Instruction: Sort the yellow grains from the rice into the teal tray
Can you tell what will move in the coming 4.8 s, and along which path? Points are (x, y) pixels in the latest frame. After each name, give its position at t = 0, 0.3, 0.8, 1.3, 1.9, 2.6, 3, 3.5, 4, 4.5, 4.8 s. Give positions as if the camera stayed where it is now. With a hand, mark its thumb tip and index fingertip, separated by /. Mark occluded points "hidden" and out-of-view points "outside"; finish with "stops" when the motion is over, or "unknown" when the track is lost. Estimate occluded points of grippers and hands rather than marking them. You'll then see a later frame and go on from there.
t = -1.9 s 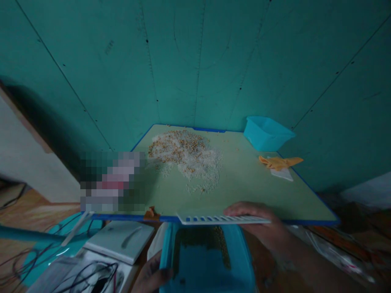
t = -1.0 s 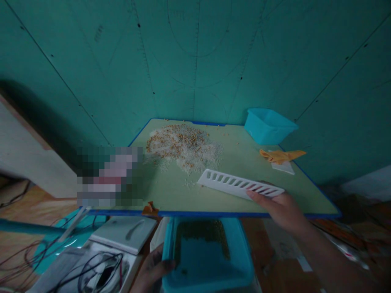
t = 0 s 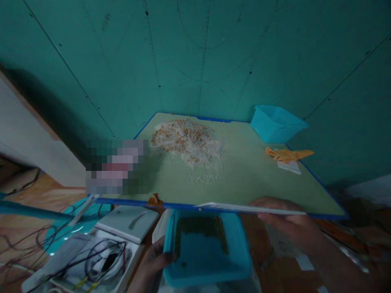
white slotted plastic scraper: (250, 209) (249, 195) (191, 188) (227, 170) (227, 141) (218, 148) (219, 148) (218, 151) (214, 156) (213, 158) (212, 159)
teal tray with yellow grains: (206, 247) (208, 247) (205, 248) (206, 245) (206, 246) hidden hidden (197, 235) (198, 236) stops
small cluster of yellow grains: hidden hidden hidden hidden hidden hidden (194, 161) (195, 166) (195, 172) (194, 175) (194, 179)
left hand: (178, 254)/(184, 237) (178, 255)/(184, 238) (175, 254)/(179, 243) stops
right hand: (257, 213)/(250, 213) (256, 202)/(248, 195) (205, 193)/(201, 189) (237, 173)/(232, 170) (236, 146)/(235, 143) (228, 150)/(226, 147) (230, 151)/(229, 148) (228, 154)/(228, 151) (225, 157)/(225, 154) (225, 159)/(224, 155) (225, 161)/(223, 157)

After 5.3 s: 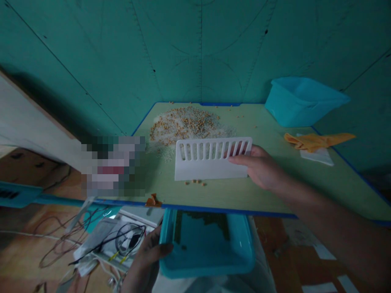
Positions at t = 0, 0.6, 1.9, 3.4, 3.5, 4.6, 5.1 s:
white slotted plastic scraper: (213, 160) (211, 163) (213, 179) (213, 180) (213, 180) (213, 179) (214, 176)
small cluster of yellow grains: (195, 182) (198, 189) (198, 206) hidden hidden hidden hidden
left hand: (174, 245)/(180, 221) (178, 245)/(183, 226) (173, 247)/(176, 231) (172, 251)/(178, 232) (172, 251)/(178, 234) (175, 249)/(178, 233) (177, 246)/(180, 230)
right hand: (228, 159)/(227, 155) (226, 163)/(224, 157) (232, 174)/(228, 163) (231, 177)/(228, 167) (232, 177)/(228, 167) (231, 178)/(227, 167) (232, 174)/(229, 166)

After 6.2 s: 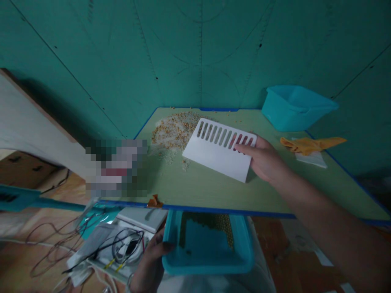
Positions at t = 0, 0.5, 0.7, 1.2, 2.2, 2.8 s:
white slotted plastic scraper: (220, 150) (216, 157) (213, 157) (204, 167) (203, 182) (204, 176)
teal tray with yellow grains: (208, 240) (190, 239) (188, 239) (186, 238) (198, 240) (201, 244)
left hand: (176, 246)/(180, 232) (162, 244)/(165, 230) (157, 246)/(160, 233) (155, 245)/(156, 235) (165, 250)/(166, 240) (168, 255)/(174, 241)
right hand: (233, 146)/(234, 139) (227, 149)/(228, 143) (226, 151)/(227, 144) (218, 160)/(216, 154) (217, 179)/(214, 173) (217, 172)/(217, 171)

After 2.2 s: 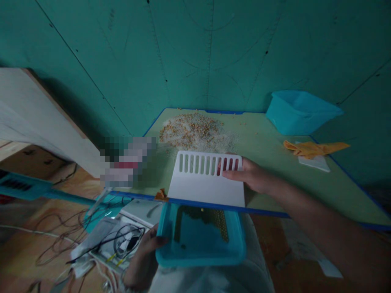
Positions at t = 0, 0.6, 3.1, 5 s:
white slotted plastic scraper: (208, 178) (209, 173) (248, 157) (247, 159)
right hand: (222, 176)/(218, 171) (222, 170)/(221, 169) (261, 153)/(257, 153) (264, 163)/(256, 167)

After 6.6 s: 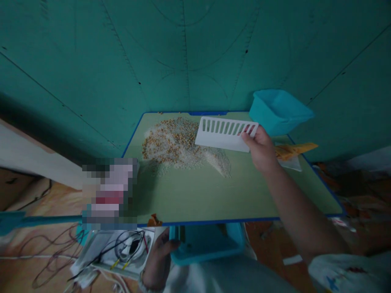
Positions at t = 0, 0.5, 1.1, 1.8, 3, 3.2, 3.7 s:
white slotted plastic scraper: (225, 133) (224, 138) (221, 141) (222, 142) (226, 143) (225, 145) (223, 149)
left hand: (180, 243)/(183, 231) (180, 239)/(181, 234) (180, 240)/(183, 232) (180, 239)/(182, 229) (181, 238)/(184, 226) (181, 238)/(183, 226) (182, 237)/(184, 222)
right hand: (241, 134)/(243, 132) (238, 136)/(239, 136) (236, 138)/(237, 136) (236, 140)/(238, 138) (239, 139)/(240, 137) (239, 139)/(240, 137) (237, 141)/(238, 138)

